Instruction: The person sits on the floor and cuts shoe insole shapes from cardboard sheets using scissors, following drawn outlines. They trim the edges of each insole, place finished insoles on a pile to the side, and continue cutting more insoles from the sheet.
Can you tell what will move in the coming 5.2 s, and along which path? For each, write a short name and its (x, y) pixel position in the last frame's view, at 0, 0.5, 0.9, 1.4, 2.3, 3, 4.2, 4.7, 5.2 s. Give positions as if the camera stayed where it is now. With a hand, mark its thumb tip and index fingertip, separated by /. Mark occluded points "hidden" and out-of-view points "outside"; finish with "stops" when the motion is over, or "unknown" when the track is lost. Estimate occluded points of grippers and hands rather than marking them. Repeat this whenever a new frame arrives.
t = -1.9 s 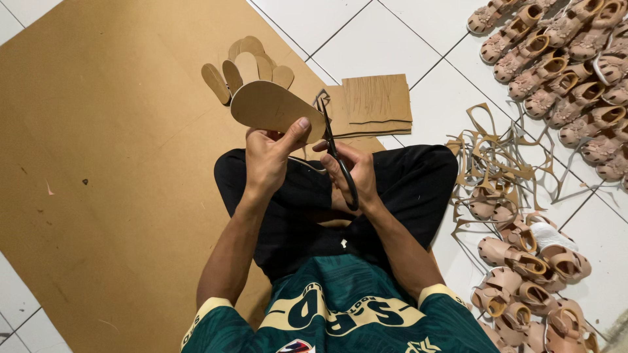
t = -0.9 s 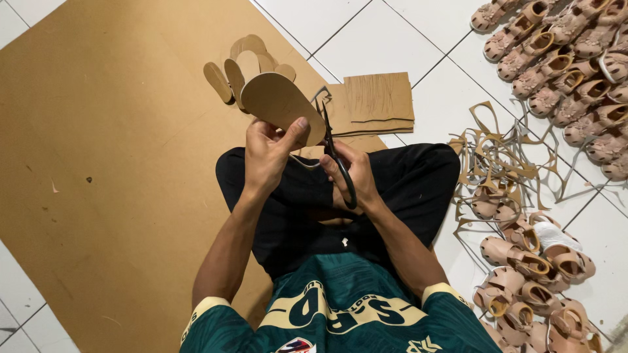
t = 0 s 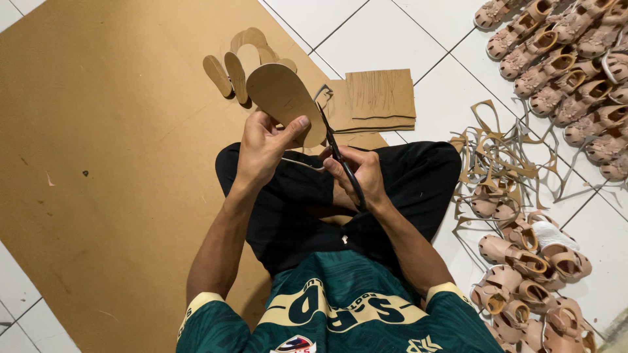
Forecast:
black scissors: (337, 154) (336, 154) (358, 143) (375, 139) (354, 166) (352, 172) (373, 134) (366, 148) (393, 172)
cut cardboard insole: (285, 103) (285, 104) (270, 109) (326, 159) (326, 176) (326, 181) (343, 129) (310, 120) (244, 58)
thin cardboard offcut: (309, 164) (316, 162) (323, 173) stops
left hand: (304, 119)/(305, 115) (303, 121)/(299, 114) (291, 111)/(286, 103) (305, 133)/(302, 109) (319, 146)/(323, 139) (322, 155)/(325, 146) (324, 147)/(316, 138) (296, 128)/(288, 112) (323, 142)/(307, 128)
right hand: (324, 162)/(323, 159) (325, 163)/(326, 163) (341, 148)/(337, 144) (339, 155)/(348, 133) (348, 175)/(355, 149) (350, 185)/(353, 159) (348, 138)/(353, 130) (349, 157)/(347, 146) (381, 166)/(379, 162)

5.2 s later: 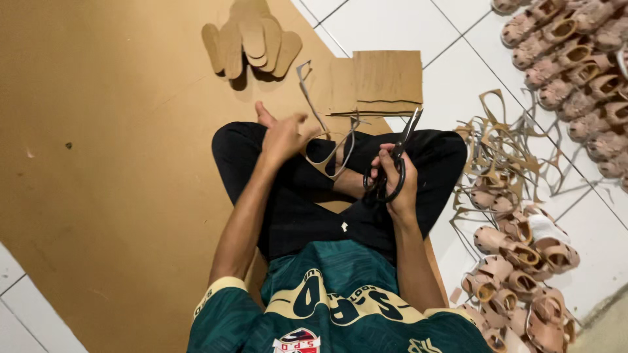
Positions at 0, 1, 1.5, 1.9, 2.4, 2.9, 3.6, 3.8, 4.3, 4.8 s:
black scissors: (394, 159) (541, 251) (519, 247) (502, 200) (350, 190) (350, 160) (354, 153) stops
thin cardboard offcut: (329, 147) (611, 256) (460, 221) stops
pen-marked cardboard sheet: (388, 77) (388, 77) (388, 70) (386, 69) (320, 89) (344, 54) (352, 54) (355, 54) (358, 57) (358, 67)
left hand: (325, 124)/(308, 109) (360, 98)/(338, 77) (364, 87)/(345, 74) (347, 85)/(341, 69) (303, 103)/(301, 90) (311, 92)/(296, 60) (313, 95)/(305, 70) (314, 96)/(305, 70) (319, 100)/(310, 75) (324, 104)/(312, 81)
right hand: (383, 152)/(381, 148) (578, 242)/(569, 242) (506, 231)/(533, 247) (500, 193)/(525, 183) (339, 191)/(339, 187) (338, 163)/(337, 149) (341, 156)/(338, 136) (339, 157)/(339, 135) (339, 156)/(339, 150) (341, 156)/(341, 150)

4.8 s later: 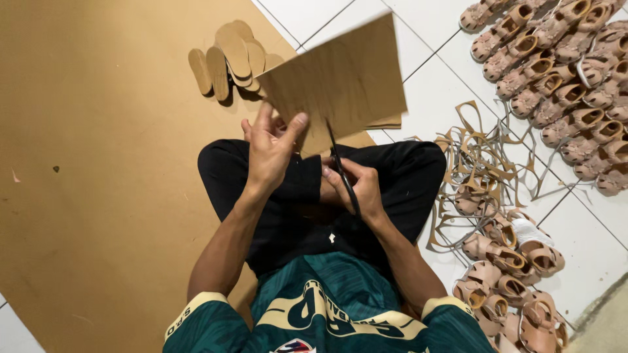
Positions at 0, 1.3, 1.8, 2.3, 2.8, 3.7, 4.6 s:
pen-marked cardboard sheet: (335, 84) (339, 103) (340, 104) (343, 107) (343, 118) (342, 135) (337, 146)
left hand: (308, 120)/(296, 99) (308, 119)/(302, 103) (309, 124)/(304, 107) (313, 125)/(310, 109) (312, 119)/(309, 107) (317, 131)/(317, 119) (317, 133)/(319, 127)

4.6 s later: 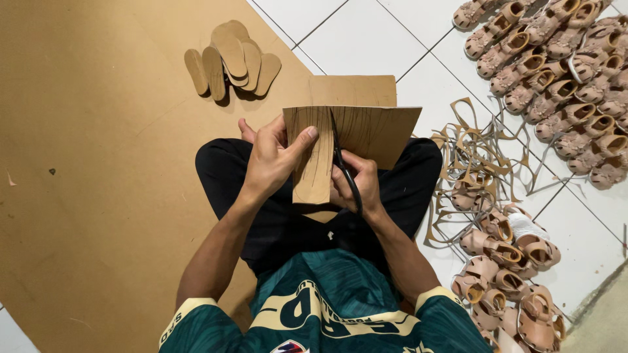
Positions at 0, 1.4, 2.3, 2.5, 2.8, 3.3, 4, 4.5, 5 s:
black scissors: (339, 160) (339, 161) (323, 141) (326, 138) (327, 139) (330, 140) (326, 135) (330, 136) (331, 138)
pen-marked cardboard sheet: (334, 143) (312, 155) (293, 124) (293, 127) (290, 128) (287, 128) (282, 122) stops
left hand: (314, 131)/(315, 125) (319, 131)/(320, 126) (304, 121)/(264, 105) (307, 125)/(245, 113) (307, 128)/(248, 112) (309, 128)/(288, 103) (302, 118)/(287, 96) (304, 124)/(286, 99) (302, 123)/(298, 97)
right hand: (328, 164)/(328, 166) (329, 166)/(329, 171) (316, 143)/(312, 149) (318, 141)/(314, 144) (319, 142)/(316, 148) (321, 145)/(317, 153) (315, 141)/(312, 139) (318, 141)/(318, 152) (319, 145)/(316, 144)

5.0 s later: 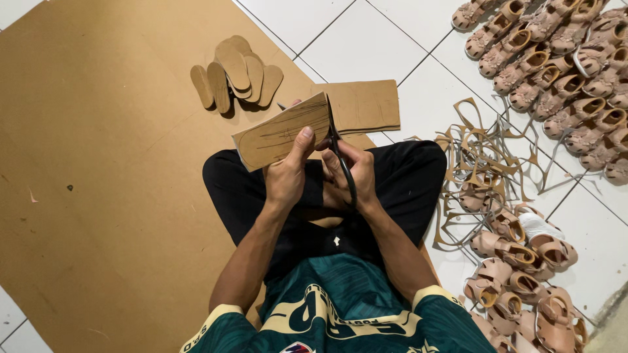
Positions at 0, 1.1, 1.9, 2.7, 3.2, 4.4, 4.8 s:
black scissors: (335, 145) (330, 141) (334, 144) (332, 155) (324, 148) (331, 156) (326, 159)
pen-marked cardboard sheet: (282, 132) (277, 124) (278, 123) (282, 115) (275, 109) (282, 104) (281, 103)
left hand: (305, 132)/(300, 106) (305, 125)/(304, 120) (305, 130)/(308, 124) (299, 125)/(295, 115) (298, 126)/(290, 119) (300, 130)/(295, 118) (290, 118)/(287, 106)
right hand: (323, 152)/(320, 151) (316, 149)/(320, 142) (322, 150)/(322, 156) (319, 156)/(319, 154) (314, 153)/(312, 149) (320, 161)/(318, 159) (317, 164)/(308, 151)

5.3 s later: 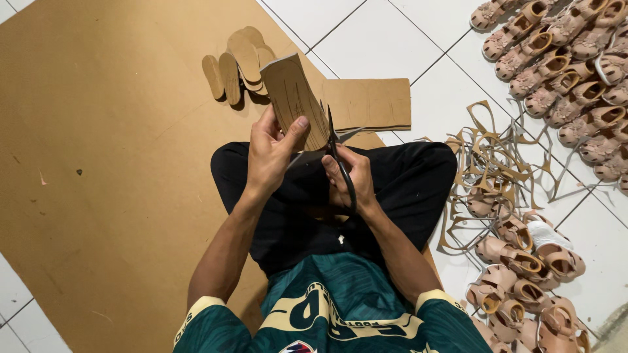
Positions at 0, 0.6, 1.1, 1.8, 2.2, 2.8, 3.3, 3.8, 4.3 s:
black scissors: (334, 153) (340, 158) (333, 161) (337, 158) (339, 160) (339, 161) (346, 169) (349, 171) (346, 167)
pen-marked cardboard sheet: (294, 102) (302, 103) (300, 108) (308, 111) (309, 114) (309, 124) (318, 133) stops
left hand: (305, 119)/(304, 108) (309, 120)/(309, 107) (301, 113)/(297, 92) (308, 118)/(303, 94) (311, 121)/(305, 96) (303, 118)/(296, 98) (313, 129)/(306, 108) (313, 134)/(308, 113) (311, 121)/(305, 100)
right hand: (322, 157)/(323, 161) (326, 164)/(328, 163) (322, 166)/(319, 157) (325, 162)/(325, 157) (327, 163)/(327, 163) (324, 168)/(324, 153) (331, 165)/(330, 163) stops

